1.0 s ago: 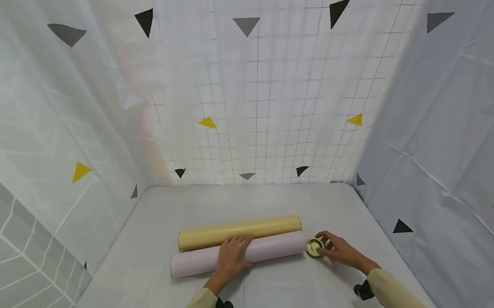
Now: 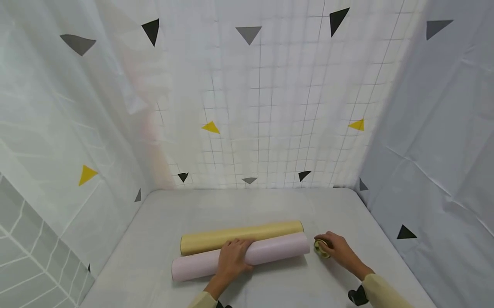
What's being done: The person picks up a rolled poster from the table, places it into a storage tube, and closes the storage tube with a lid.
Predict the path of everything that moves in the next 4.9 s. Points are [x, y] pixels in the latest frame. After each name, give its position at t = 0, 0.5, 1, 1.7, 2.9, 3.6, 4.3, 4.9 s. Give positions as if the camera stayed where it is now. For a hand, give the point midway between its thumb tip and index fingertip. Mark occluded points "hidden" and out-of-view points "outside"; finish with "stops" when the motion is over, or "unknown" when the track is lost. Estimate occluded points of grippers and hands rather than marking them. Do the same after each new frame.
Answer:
left hand: [259, 253] [261, 255] [263, 256] [265, 254] [267, 252] [267, 252] [268, 253] [268, 261]
right hand: [320, 241] [318, 239] [318, 233] [312, 229] [305, 227] [304, 227] [305, 227] [308, 242]

